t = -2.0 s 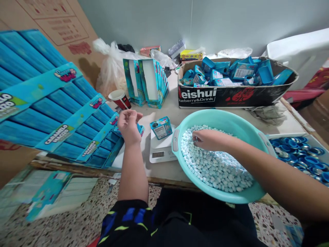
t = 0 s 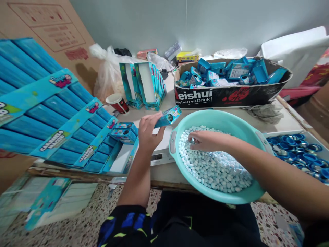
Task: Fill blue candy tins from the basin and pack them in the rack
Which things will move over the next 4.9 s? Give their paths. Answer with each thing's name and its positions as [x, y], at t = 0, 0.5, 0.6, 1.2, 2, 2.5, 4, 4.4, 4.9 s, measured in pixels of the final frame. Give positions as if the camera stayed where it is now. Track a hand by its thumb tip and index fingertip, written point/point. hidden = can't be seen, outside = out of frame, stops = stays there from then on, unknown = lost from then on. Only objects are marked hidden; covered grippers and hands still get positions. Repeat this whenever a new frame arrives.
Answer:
blue candy tin: [168, 117] [173, 122] [175, 122] [176, 124] [159, 131] [159, 132] [159, 118] [169, 123] [169, 121]
left hand: [165, 126]/[165, 115] [170, 129]/[175, 126] [171, 131]/[176, 128] [168, 131]/[175, 126] [160, 138]/[156, 125] [138, 115]/[139, 108] [161, 124]/[155, 114] [169, 131]/[174, 124] [170, 133]/[179, 128]

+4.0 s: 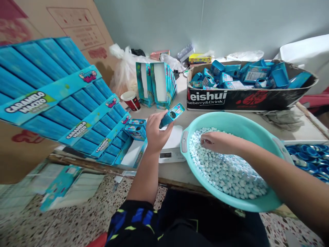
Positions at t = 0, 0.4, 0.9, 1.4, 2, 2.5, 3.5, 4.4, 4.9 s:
blue candy tin: [172, 115] [182, 122] [181, 120] [186, 122] [186, 120] [185, 120] [170, 135] stops
left hand: [173, 122]/[168, 112] [181, 129]/[187, 123] [182, 131]/[191, 127] [185, 133]/[197, 130] [182, 131]/[195, 129] [182, 128]/[190, 124] [148, 110]/[151, 110] [140, 108]/[145, 113] [141, 108]/[147, 113]
right hand: [203, 145]/[204, 148] [204, 144]/[203, 148] [206, 144]/[203, 147] [205, 144]/[202, 147] [204, 145]/[202, 147] [205, 145]/[202, 147] [206, 157]/[205, 152] [205, 142]/[205, 143] [206, 149]/[205, 147]

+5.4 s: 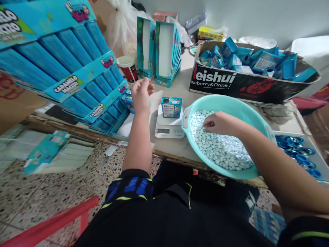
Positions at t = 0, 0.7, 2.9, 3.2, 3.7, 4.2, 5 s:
left hand: [148, 74]/[150, 81] [146, 79]/[153, 85] [156, 88]/[167, 98] [153, 88]/[169, 101] [155, 92]/[171, 100] [144, 80]/[164, 92] [142, 73]/[163, 86]
right hand: [207, 130]/[204, 130] [200, 107]/[196, 108] [164, 106]/[160, 110] [162, 107]/[161, 112] [171, 109]/[161, 110] [212, 108]/[208, 111] [206, 124]/[206, 122]

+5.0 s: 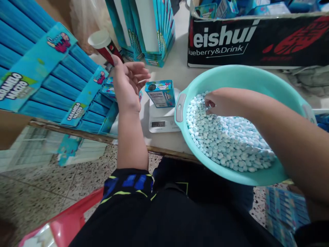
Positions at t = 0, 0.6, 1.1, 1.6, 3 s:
blue candy tin: [160, 94] [152, 96] [104, 117] [113, 114] [112, 100]
left hand: [103, 52]/[142, 67] [161, 89]/[150, 85] [101, 97]/[95, 101] [102, 91]/[104, 101] [131, 108]/[127, 121]

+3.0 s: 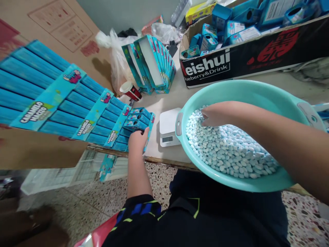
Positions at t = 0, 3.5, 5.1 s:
left hand: [148, 128]/[147, 138] [208, 117]/[205, 117] [201, 124]/[203, 129]

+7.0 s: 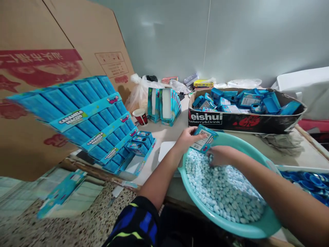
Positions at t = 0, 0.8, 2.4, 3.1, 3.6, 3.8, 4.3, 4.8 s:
blue candy tin: [204, 139] [203, 134] [200, 131] [210, 146] [208, 146] [208, 147] [208, 146] [211, 147]
handful of pale blue candies: hidden hidden [222, 141] [223, 124] [221, 131] [220, 133] [219, 132] [223, 130]
left hand: [209, 135]/[204, 132] [207, 139]/[203, 130] [203, 129]/[200, 123] [211, 152]/[214, 142] [213, 153]/[217, 142] [213, 152]/[218, 139] [213, 153]/[216, 142] [213, 153]/[214, 144]
right hand: [212, 164]/[208, 160] [213, 156]/[215, 147] [223, 130]/[220, 133] [228, 112]/[223, 115] [224, 120]/[220, 122] [223, 120]/[219, 122] [221, 123]/[219, 123] [225, 122]/[224, 121]

